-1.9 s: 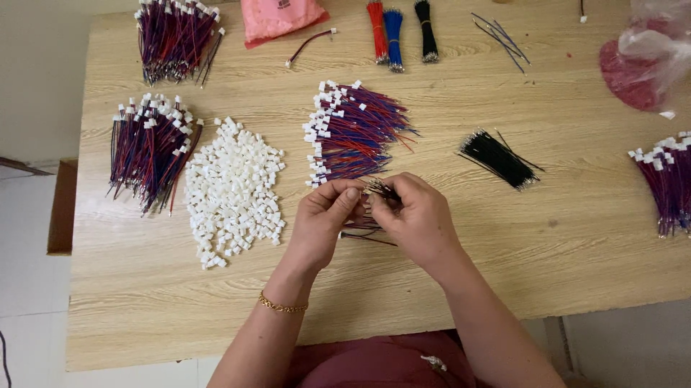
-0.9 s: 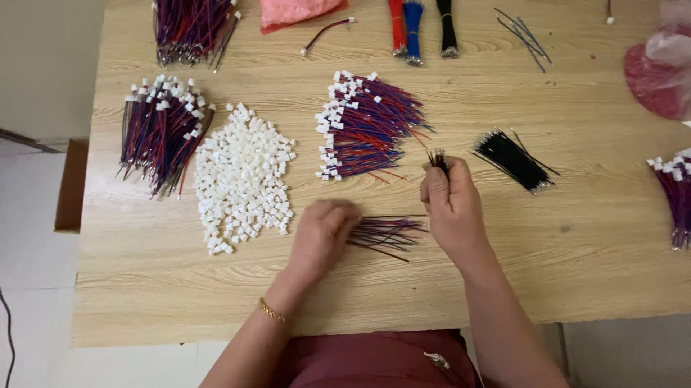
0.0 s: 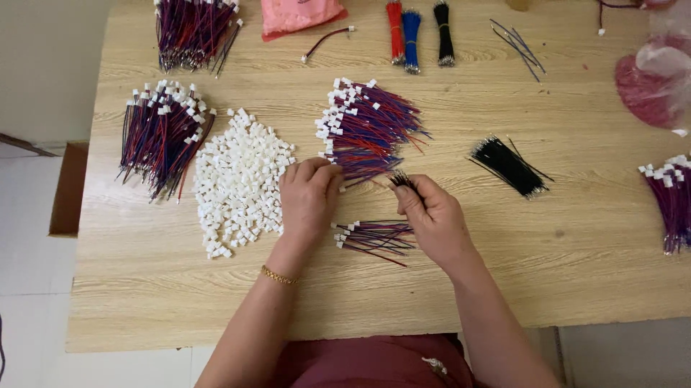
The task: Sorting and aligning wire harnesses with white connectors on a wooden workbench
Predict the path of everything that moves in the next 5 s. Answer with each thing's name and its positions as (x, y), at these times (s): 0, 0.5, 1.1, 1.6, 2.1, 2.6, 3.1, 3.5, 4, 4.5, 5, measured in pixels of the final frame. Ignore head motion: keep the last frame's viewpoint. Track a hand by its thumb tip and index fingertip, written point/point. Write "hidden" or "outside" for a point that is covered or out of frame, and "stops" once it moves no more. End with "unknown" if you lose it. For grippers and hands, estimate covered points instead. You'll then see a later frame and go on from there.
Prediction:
handful of black wires: (406, 184) (399, 188) (401, 194) (400, 195) (398, 195) (396, 197) (386, 202) (422, 185) (408, 193) stops
wire harness with white connector: (363, 179) (372, 190) (375, 197) (373, 198) (373, 198) (373, 200) (368, 204) (381, 219) hidden hidden hidden
wire harness with white connector: hidden hidden hidden hidden hidden hidden hidden (361, 183) (363, 184) (382, 193) (380, 199)
left hand: (339, 176)/(339, 172) (365, 188)/(369, 175) (366, 189)/(370, 186) (358, 186)/(367, 181) (358, 190)/(366, 181) (360, 192)/(368, 185) (362, 200)/(366, 195) (357, 215)/(357, 209) (347, 194)/(344, 187) (376, 192)/(381, 185) (370, 195)/(376, 191)
right hand: (403, 185)/(396, 192) (392, 184)/(386, 189) (387, 195)/(385, 190) (387, 195)/(389, 192) (385, 195)/(388, 193) (383, 198)/(386, 195) (374, 205)/(379, 197) (410, 184)/(401, 188) (399, 195)/(397, 197) (394, 196)/(393, 195) (390, 198)/(392, 194)

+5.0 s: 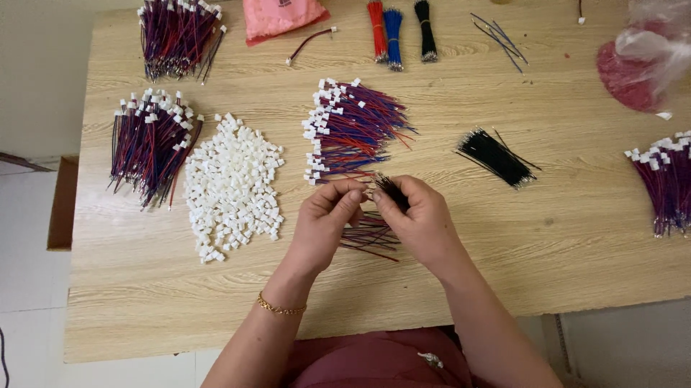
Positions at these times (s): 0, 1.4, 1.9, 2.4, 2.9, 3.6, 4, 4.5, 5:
handful of black wires: (392, 191) (382, 194) (380, 194) (379, 196) (424, 162) (384, 187) (387, 188) (392, 183) (401, 183)
left hand: (357, 192)/(363, 187) (353, 194)/(361, 188) (356, 193)/(363, 189) (359, 197)/(365, 194) (324, 172)/(321, 159) (321, 188)/(317, 179) (329, 163)/(328, 157) (334, 132)/(333, 121) (335, 135)/(336, 136)
right hand: (375, 193)/(377, 190) (372, 198)/(380, 189) (368, 198)/(375, 190) (366, 198)/(370, 191) (420, 167)/(407, 175) (379, 194)/(378, 193) (380, 192)/(377, 194) (388, 187)/(383, 187) (396, 185)/(390, 185)

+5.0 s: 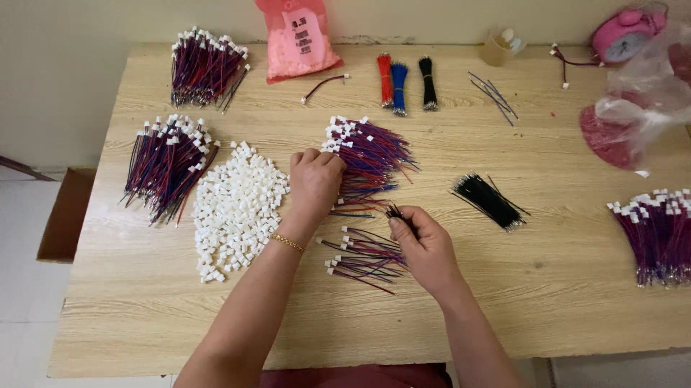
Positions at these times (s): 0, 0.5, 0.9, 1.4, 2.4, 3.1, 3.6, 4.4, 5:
handful of black wires: (399, 218) (402, 208) (402, 233) (395, 232) (382, 233) (384, 221) (425, 195) (411, 193) (414, 233)
wire harness with white connector: (362, 172) (364, 192) (384, 213) (371, 221) (365, 233) (366, 237) (375, 240) (375, 240) hidden
wire harness with white connector: hidden hidden hidden hidden hidden hidden (386, 140) (381, 175) (383, 232)
left hand: (340, 169)/(341, 170) (340, 191)/(345, 186) (367, 223)/(370, 216) (359, 225)/(365, 211) (359, 232)/(364, 222) (354, 238)/(360, 231) (370, 141)/(369, 130) (362, 177)/(371, 169) (373, 229)/(376, 221)
right hand: (395, 219)/(390, 219) (399, 210)/(394, 211) (383, 230)/(383, 224) (382, 230)/(385, 226) (373, 236)/(378, 231) (378, 226)/(379, 227) (423, 198)/(414, 209) (405, 196)/(400, 194) (394, 235)/(394, 228)

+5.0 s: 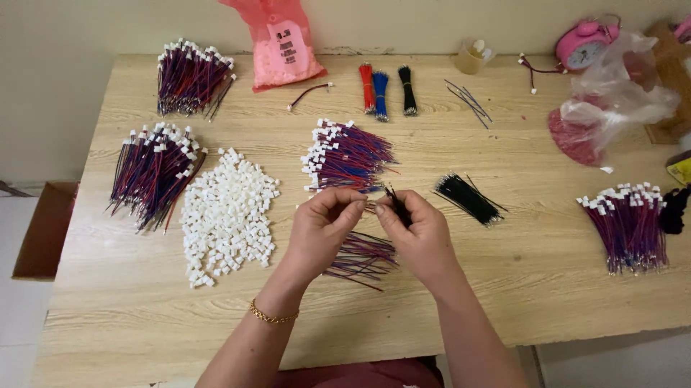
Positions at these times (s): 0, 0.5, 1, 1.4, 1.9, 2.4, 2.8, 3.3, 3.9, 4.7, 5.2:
handful of black wires: (398, 206) (392, 204) (387, 205) (387, 206) (383, 212) (375, 212) (403, 196) (389, 207) (380, 218) stops
wire harness with white connector: (333, 197) (333, 197) (333, 197) (333, 197) (333, 197) (333, 197) (332, 209) (332, 197) (353, 212) (355, 222) (357, 224)
wire harness with white connector: (369, 206) (364, 202) (362, 203) (362, 206) (361, 214) (356, 227) (357, 226) (357, 226) hidden hidden hidden
left hand: (360, 205)/(363, 198) (350, 199)/(358, 191) (348, 199)/(356, 191) (348, 203)/(356, 196) (354, 209)/(362, 203) (348, 224)/(352, 218) (303, 204)/(305, 192) (301, 200)/(304, 194) (348, 213)/(351, 203) (340, 214)/(350, 210) (345, 218)/(353, 212)
right hand: (380, 208)/(380, 203) (376, 203)/(376, 202) (374, 202)/(375, 202) (373, 207)/(371, 207) (368, 207)/(369, 211) (374, 225)/(373, 228) (400, 198)/(393, 204) (380, 209)/(377, 212) (368, 215)/(364, 215) (365, 219)/(365, 216) (365, 220)/(370, 218)

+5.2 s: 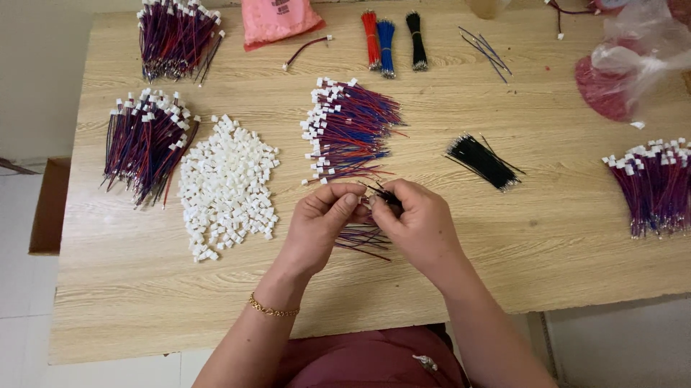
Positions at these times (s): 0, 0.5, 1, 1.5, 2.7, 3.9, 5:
handful of black wires: (389, 197) (375, 206) (423, 176) (413, 186) (396, 193) (391, 197) (417, 174)
wire harness with white connector: hidden hidden (354, 173) (354, 172) (367, 197) (367, 204) (366, 205)
left hand: (352, 196)/(360, 189) (355, 207)/(361, 202) (324, 185)/(326, 175) (333, 176)/(333, 172) (356, 195)/(361, 183) (358, 203)/(361, 193) (318, 181)/(318, 170)
right hand: (374, 198)/(379, 196) (363, 209)/(366, 210) (410, 177)/(401, 176) (397, 183)/(395, 186) (383, 198)/(386, 193) (377, 202)/(383, 198) (413, 180)/(407, 186)

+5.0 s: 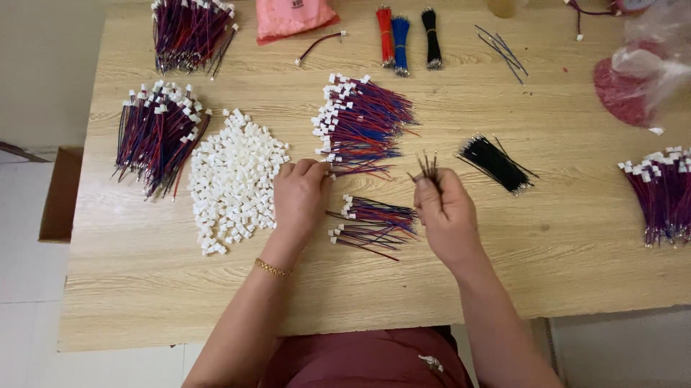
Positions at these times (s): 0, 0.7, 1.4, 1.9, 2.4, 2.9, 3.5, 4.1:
handful of black wires: (430, 175) (415, 192) (412, 194) (412, 195) (412, 195) (415, 197) (400, 197) (396, 203)
wire harness with white connector: (356, 171) (360, 169) (359, 174) (361, 176) (361, 161) (376, 183) (374, 199) (375, 204)
left hand: (327, 178)/(328, 167) (333, 178)/(341, 171) (333, 183)/(331, 171) (344, 189)/(340, 185) (331, 161)/(334, 153) (355, 189)/(362, 175) (363, 199)/(366, 189) (370, 204)/(372, 195)
right hand: (426, 180)/(419, 186) (397, 194)/(398, 193) (393, 194)/(393, 194) (395, 195)/(393, 197) (393, 195)/(392, 199) (396, 198)/(400, 196) (385, 201)/(392, 196) (380, 205)/(387, 201)

